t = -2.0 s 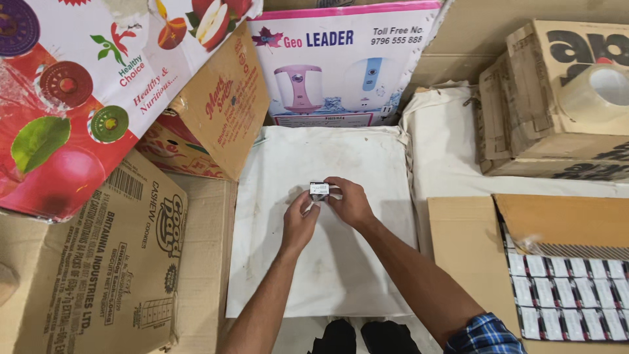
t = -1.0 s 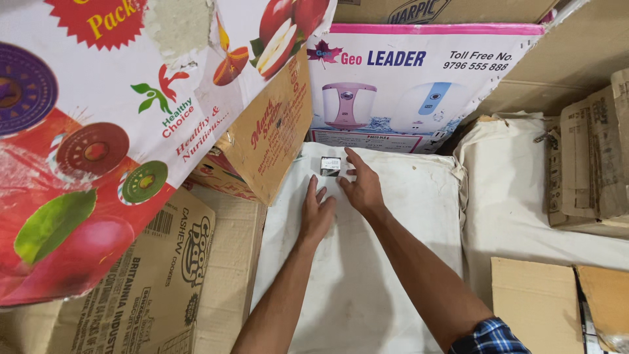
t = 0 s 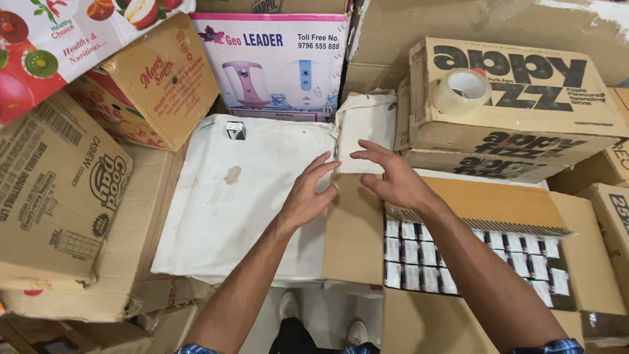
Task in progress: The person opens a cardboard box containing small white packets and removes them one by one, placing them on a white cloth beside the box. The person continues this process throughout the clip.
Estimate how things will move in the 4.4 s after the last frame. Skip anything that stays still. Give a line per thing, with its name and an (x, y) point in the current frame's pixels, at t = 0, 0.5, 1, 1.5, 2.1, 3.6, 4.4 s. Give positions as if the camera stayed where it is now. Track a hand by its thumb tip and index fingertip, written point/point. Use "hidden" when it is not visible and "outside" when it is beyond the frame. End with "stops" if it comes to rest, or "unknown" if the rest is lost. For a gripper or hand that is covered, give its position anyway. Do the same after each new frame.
brown cardboard box of drink cartons: (472, 246) (447, 239) (436, 247) (444, 245) (437, 237) (438, 255) (448, 254)
left hand: (333, 189)/(340, 163) (395, 223)/(403, 189) (449, 231)/(452, 222) (451, 229)/(456, 217) (424, 191)/(413, 166) (415, 210)/(401, 185) (419, 206)/(401, 180)
right hand: (365, 180)/(348, 156) (469, 208)/(454, 191) (526, 245)/(516, 241) (494, 233)/(486, 225) (516, 195)/(517, 183) (521, 218)/(520, 198) (523, 211)/(524, 193)

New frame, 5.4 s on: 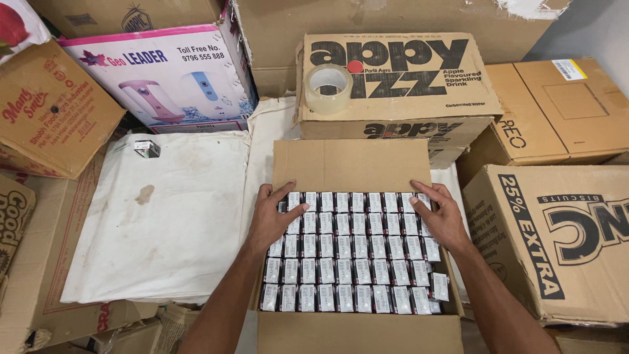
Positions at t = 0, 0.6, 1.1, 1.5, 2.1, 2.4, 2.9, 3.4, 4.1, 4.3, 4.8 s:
small black and white drink carton: hidden hidden hidden (279, 219) (279, 219) (280, 213) (271, 200) (198, 175) (178, 188) (175, 175) (162, 148)
brown cardboard box of drink cartons: (354, 252) (352, 250) (367, 247) stops
left hand: (305, 206)/(292, 182) (300, 207)/(283, 181) (293, 220)/(292, 203) (284, 219)/(285, 207) (266, 226)/(272, 214) (272, 227)/(278, 203) (270, 217)/(271, 189) (185, 186)/(187, 165) (164, 194)/(170, 193) (162, 183)/(170, 180) (153, 158)/(158, 154)
right hand: (412, 202)/(414, 183) (416, 202)/(419, 182) (379, 220)/(380, 192) (312, 232)/(309, 214) (276, 230)/(273, 214) (279, 228)/(276, 209) (271, 213)/(263, 193) (188, 192)/(202, 162) (173, 198)/(180, 183) (177, 186)/(181, 171) (168, 160)/(174, 145)

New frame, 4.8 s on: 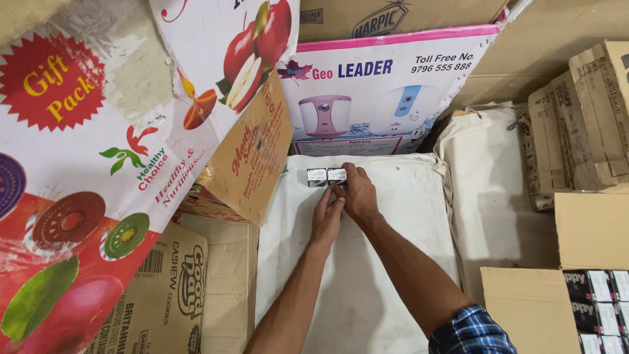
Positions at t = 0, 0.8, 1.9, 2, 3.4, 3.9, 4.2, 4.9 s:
small black and white drink carton: (591, 344) (591, 344) (591, 344) (591, 344) (615, 325) (502, 295) (419, 261) (368, 214)
left hand: (345, 196)/(330, 183) (357, 220)/(347, 191) outside/(606, 345) outside/(610, 348) outside/(611, 315) (495, 313)/(470, 271) (411, 276)/(403, 252) (379, 255)/(358, 218)
right hand: (337, 189)/(343, 171) (369, 218)/(374, 185) (604, 350)/(587, 331) outside/(586, 332) (613, 343)/(613, 302) (522, 314)/(503, 264) (435, 273)/(425, 241) (379, 224)/(377, 205)

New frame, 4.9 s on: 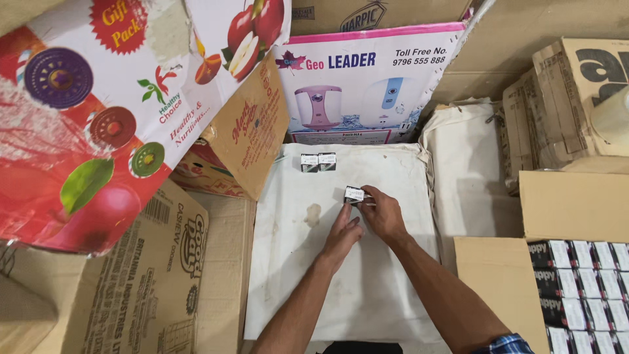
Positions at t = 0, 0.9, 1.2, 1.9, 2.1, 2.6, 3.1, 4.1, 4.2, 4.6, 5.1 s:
small black and white drink carton: (354, 196) (344, 161) stops
small black and white drink carton: outside outside outside outside outside outside outside outside (602, 298) (513, 277) (388, 234)
left hand: (363, 232)/(346, 201) (359, 207)/(343, 180) (348, 209)/(351, 172) (372, 257)/(382, 203) (416, 267)/(431, 219) (553, 327)/(561, 304) (571, 342)/(562, 311) (575, 308)/(547, 265) (550, 293)/(527, 256) (477, 273)/(463, 239) (375, 239)/(372, 213)
right hand: (364, 205)/(363, 188) (353, 176)/(359, 156) (354, 197)/(354, 179) (419, 233)/(409, 198) (474, 249)/(457, 222) (582, 320)/(562, 304) (562, 314)/(545, 304) (556, 284)/(565, 251) (533, 278)/(545, 247) (472, 268)/(494, 243) (392, 242)/(393, 211)

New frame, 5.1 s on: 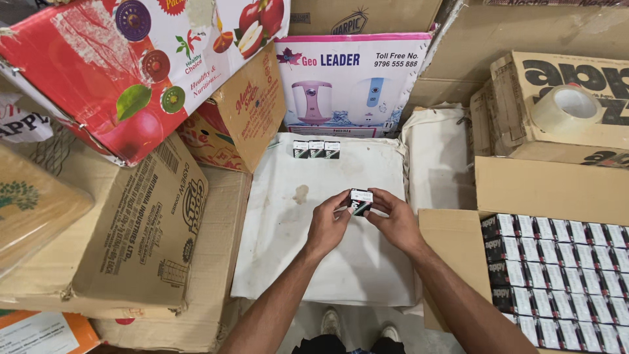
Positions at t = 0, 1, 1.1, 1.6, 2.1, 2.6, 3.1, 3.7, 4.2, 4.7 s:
small black and white drink carton: (360, 202) (352, 166) (350, 160) (347, 153) stops
small black and white drink carton: (505, 326) (505, 326) (505, 326) (505, 326) (505, 326) (505, 326) (505, 326) (505, 326) (497, 310) (511, 278)
left hand: (351, 210)/(350, 189) (356, 177)/(343, 169) (357, 176)/(343, 169) (351, 175)/(338, 160) (341, 187)/(337, 153) (359, 212)/(363, 166) (442, 249)/(448, 209) (519, 333)/(505, 298) (505, 323)/(496, 292) (502, 294)/(498, 272)
right hand: (366, 215)/(369, 190) (357, 173)/(360, 159) (355, 168)/(359, 154) (353, 164)/(356, 143) (356, 170)/(369, 138) (381, 224)/(380, 181) (465, 254)/(449, 223) (509, 327)/(501, 312) (501, 319)/(491, 296) (511, 300)/(513, 270)

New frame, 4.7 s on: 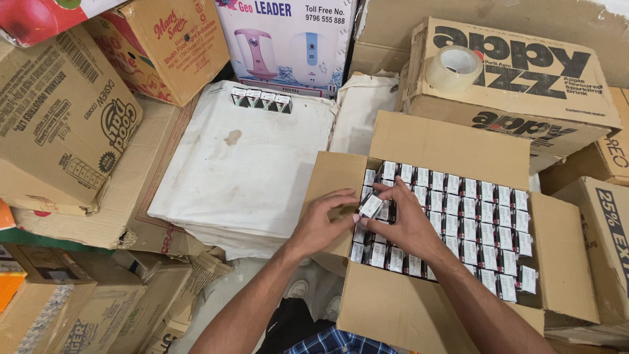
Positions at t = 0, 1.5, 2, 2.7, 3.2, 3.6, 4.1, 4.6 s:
small black and white drink carton: (370, 207) (285, 154) (295, 120) (300, 111) (298, 106) stops
left hand: (357, 218)/(360, 201) (260, 139)/(277, 150) (283, 108)/(288, 115) (294, 120)/(287, 113) (270, 109)/(274, 86) (256, 124)/(268, 95) (278, 150)/(292, 119) (346, 192)/(355, 169)
right hand: (364, 225)/(377, 203) (293, 170)/(298, 155) (305, 136)/(308, 122) (304, 120)/(308, 103) (290, 99)/(297, 82) (293, 120)/(301, 92) (336, 151)/(341, 116) (401, 195)/(398, 171)

